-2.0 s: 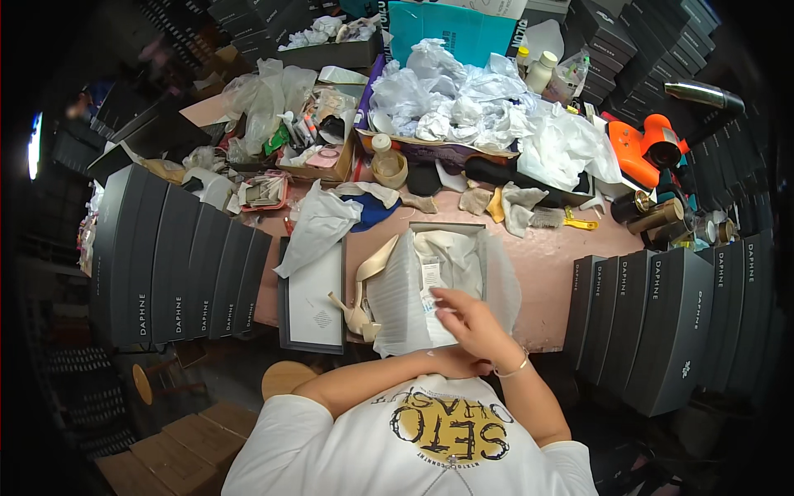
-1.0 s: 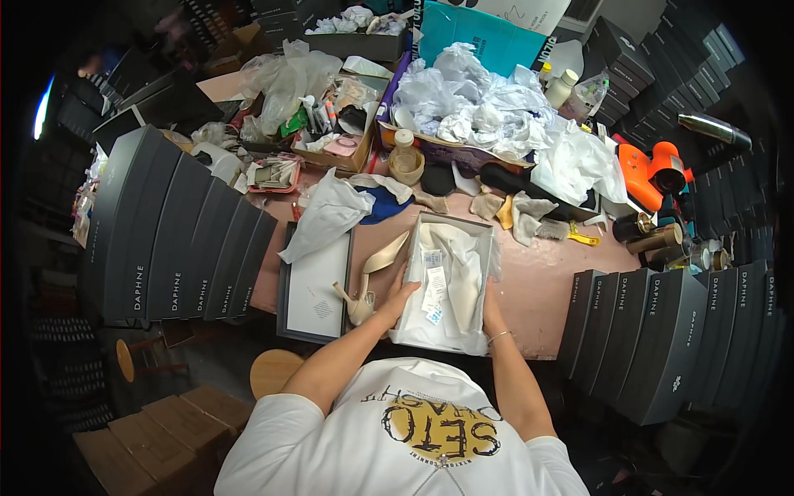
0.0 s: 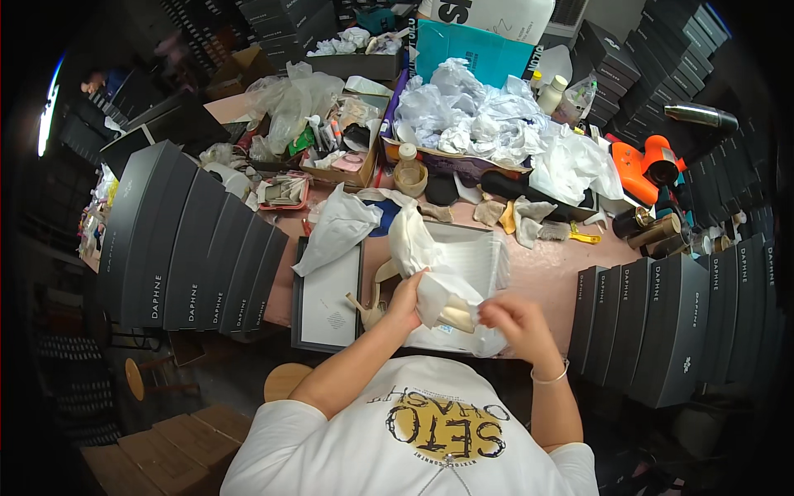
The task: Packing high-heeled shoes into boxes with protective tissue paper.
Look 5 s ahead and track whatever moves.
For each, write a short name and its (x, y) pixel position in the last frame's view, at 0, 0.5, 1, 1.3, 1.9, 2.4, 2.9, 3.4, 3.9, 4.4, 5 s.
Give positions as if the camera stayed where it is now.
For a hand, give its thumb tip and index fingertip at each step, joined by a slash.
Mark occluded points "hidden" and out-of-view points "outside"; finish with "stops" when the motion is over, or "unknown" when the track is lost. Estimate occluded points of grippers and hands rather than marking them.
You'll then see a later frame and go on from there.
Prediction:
cream high-heeled shoe with bow: (431, 277) (461, 276) (567, 248) (435, 318) (421, 311) (429, 307) (420, 313) (425, 310) (428, 312) (419, 333) (436, 332)
white tissue shoe bag: (428, 270) (454, 271) (475, 265) (458, 260) stops
white toe stuffing wad: hidden hidden hidden (470, 308) (417, 296) (425, 308) (410, 299) (446, 308) (456, 276) stops
left hand: (428, 269)/(439, 271) (397, 219)/(407, 221) (469, 287)/(465, 297) (444, 299)/(466, 318) (416, 319)/(418, 303) (428, 325)/(416, 296) (396, 300)/(417, 301) (414, 307)/(423, 305) (390, 287)/(421, 290) (388, 255)/(400, 259) (411, 266)/(420, 265)
right hand: (482, 312)/(483, 293) (463, 344)/(471, 305) (524, 326)/(542, 295) (496, 319)/(484, 299) (433, 313)/(435, 297) (423, 314)/(423, 293) (425, 305)/(423, 295) (453, 296)/(454, 286) (397, 289)/(398, 287) (380, 302)/(387, 306) (414, 300)/(415, 289)

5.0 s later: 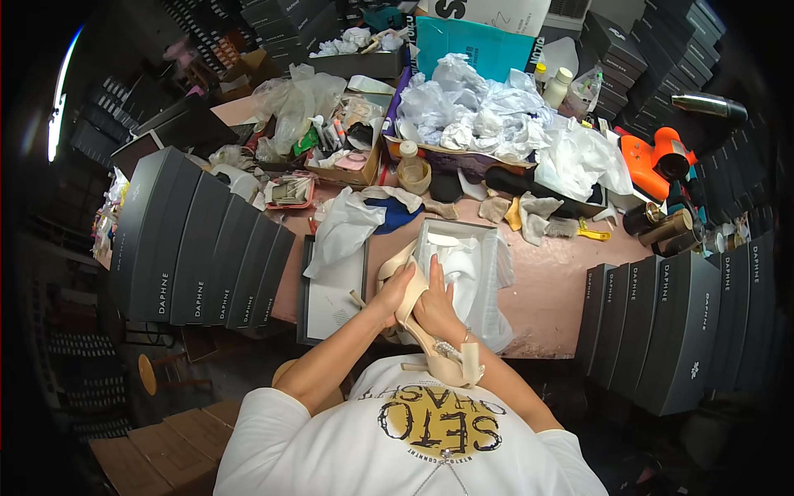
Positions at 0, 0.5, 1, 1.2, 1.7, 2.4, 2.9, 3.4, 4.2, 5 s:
cream high-heeled shoe with bow: (427, 331) (426, 330) (405, 302) (397, 294) (421, 319) (426, 325) (409, 312) (431, 317) (432, 305) (453, 289)
white toe stuffing wad: (457, 275) (457, 275) (439, 242) (452, 243) (415, 300) (412, 294) (411, 290) (432, 297) (443, 276) (480, 265)
left hand: (411, 263)/(421, 263) (405, 265)/(418, 262) (376, 288)/(413, 289) (375, 287)/(405, 282) (409, 310)/(421, 309) (406, 302)/(425, 303) (394, 295)/(420, 298) (418, 296)/(437, 300) (430, 296)/(449, 302) (458, 275)/(474, 271)
right hand: (414, 298)/(417, 287) (411, 299)/(413, 286) (449, 248)/(449, 241) (454, 245)/(453, 234) (436, 317)/(432, 301) (416, 292)/(411, 268) (435, 302)/(441, 279) (441, 306)/(443, 300) (438, 280)/(454, 236) (466, 324)/(458, 305)

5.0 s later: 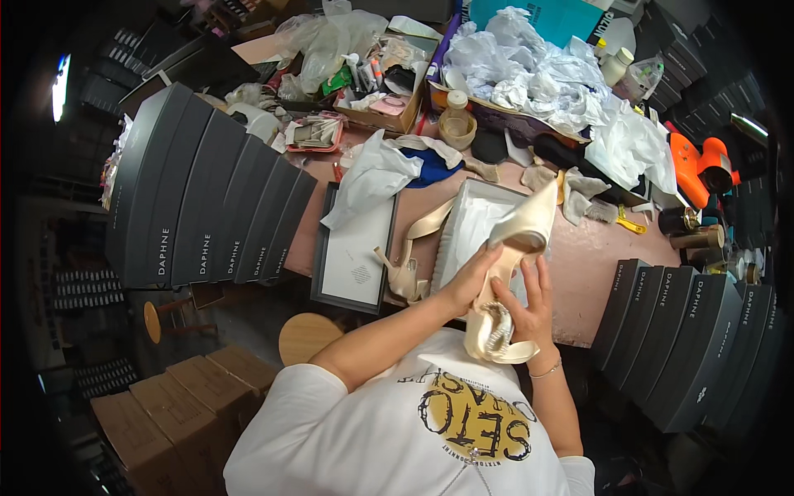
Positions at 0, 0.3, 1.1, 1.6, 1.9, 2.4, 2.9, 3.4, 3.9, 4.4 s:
cream high-heeled shoe with bow: (506, 270) (455, 289) (441, 314) (441, 314) (441, 314) (441, 314) (441, 314) (462, 292) (452, 291) (478, 277)
cream high-heeled shoe with bow: (411, 252) (413, 256) (401, 258) (382, 254) (418, 293) (497, 260) (496, 273) (415, 210) (422, 220) (414, 214)
left hand: (502, 248)/(516, 245) (415, 246)/(423, 234) (405, 253)/(421, 217) (390, 249)/(395, 217) (413, 257)/(427, 258) (464, 307)/(488, 257) (477, 270)/(491, 254) (416, 256)/(415, 239) (430, 263)/(425, 247) (424, 255)/(418, 235)
right hand: (502, 302)/(498, 282) (486, 287)/(471, 267) (434, 259)/(450, 222) (478, 252)/(480, 221) (456, 286)/(441, 238) (513, 318)/(472, 262) (505, 337)/(465, 291) (475, 288)/(462, 263) (459, 291)/(448, 265) (469, 283)/(465, 254)

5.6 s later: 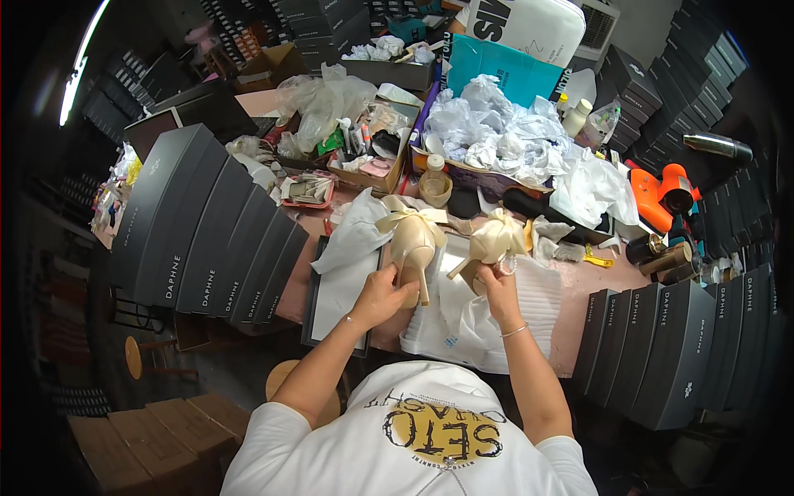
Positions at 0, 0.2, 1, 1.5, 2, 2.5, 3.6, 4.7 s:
cream high-heeled shoe with bow: (491, 246) (509, 225) (486, 287) (475, 283) (454, 295) (399, 284) (576, 418) (477, 431)
cream high-heeled shoe with bow: (413, 246) (397, 240) (436, 288) (425, 283) (358, 277) stops
white tissue shoe bag: (475, 316) (475, 316) (475, 316) (475, 316) (475, 316) (475, 316) (511, 309) (451, 351)
left hand: (417, 282)/(410, 268) (403, 269)/(404, 263) (432, 300)/(443, 300) (422, 300)/(430, 300) (401, 275)/(417, 282) (396, 282)/(410, 282) (471, 272)/(458, 268) (455, 315)/(457, 308)
right hand: (485, 265)/(481, 259) (518, 232)/(510, 222) (489, 297)/(476, 299) (478, 298)/(467, 299) (450, 316)/(444, 300) (426, 374)/(449, 319) (580, 442)/(568, 412) (518, 442)/(498, 407)

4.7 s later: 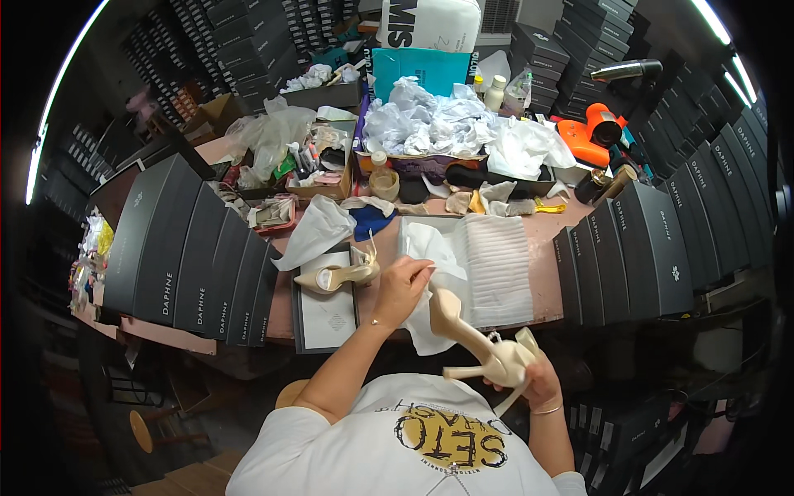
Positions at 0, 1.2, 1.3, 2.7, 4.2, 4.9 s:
cream high-heeled shoe with bow: (481, 345) (505, 166) (508, 157) (401, 120) (415, 241) (422, 217)
white tissue shoe bag: (432, 283) (483, 221) (483, 218) (420, 208) (420, 260) (423, 232)
white ribbed foam wrapping sheet: (484, 270) (484, 270) (484, 270) (484, 270) (462, 278) (454, 273)
left hand: (430, 270)/(430, 266) (442, 275)/(443, 274) (437, 275)/(439, 276) (401, 278)/(426, 279) (418, 336)/(408, 333) (409, 326)/(403, 308)
right hand: (531, 365)/(500, 345) (459, 285)/(466, 256) (469, 282)/(475, 252) (462, 304)/(452, 306) (429, 282)/(426, 279) (425, 295)/(433, 277)

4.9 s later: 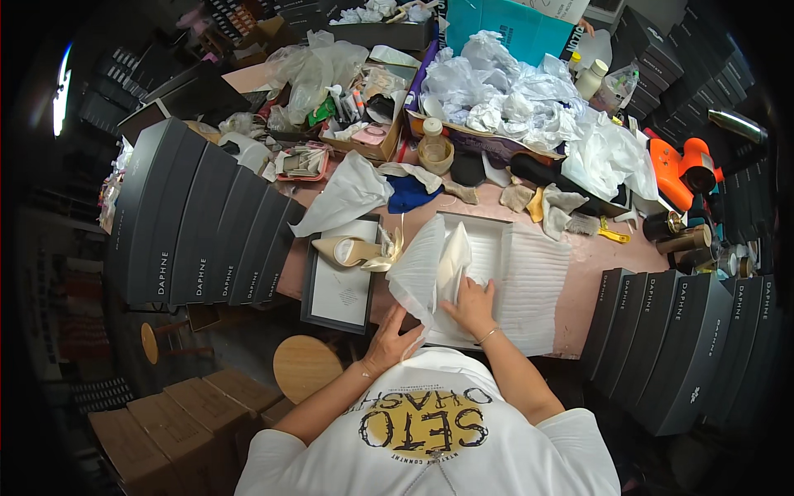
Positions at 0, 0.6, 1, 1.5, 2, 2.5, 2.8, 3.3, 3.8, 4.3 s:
cream high-heeled shoe with bow: (454, 263) (440, 295) (440, 295) (440, 295) hidden hidden hidden hidden hidden hidden
cream high-heeled shoe with bow: (357, 252) (357, 252) (357, 252) (357, 252) (357, 252) (357, 252) (361, 264) (417, 319) (419, 335) (438, 348)
white tissue shoe bag: (453, 270) (443, 303) (443, 303) (443, 303) hidden hidden hidden hidden hidden hidden
white tissue shoe bag: (344, 193) (344, 193) (344, 193) (344, 193) (344, 193) (344, 193) (344, 193) (355, 190) (359, 277) (370, 304)
white ribbed foam wrapping sheet: (484, 288) (478, 296) (473, 296) (465, 280) (498, 288) stops
left hand: (417, 334)/(416, 314) (377, 318)/(382, 315) (380, 323)/(386, 324) (388, 293)/(394, 289) (474, 304)/(480, 282) (339, 285)/(341, 279) (330, 181)/(332, 171) (381, 180)/(380, 180) (357, 315)/(354, 311) (372, 342)/(387, 320)
right hand: (448, 292)/(463, 274) (443, 316)/(455, 303) (468, 265)/(476, 261) (456, 315)/(468, 309) (529, 306)/(529, 287) (402, 288)/(405, 244) (386, 293)/(378, 282) (427, 374)/(430, 352) (480, 345)/(445, 333) (502, 346)/(464, 343)

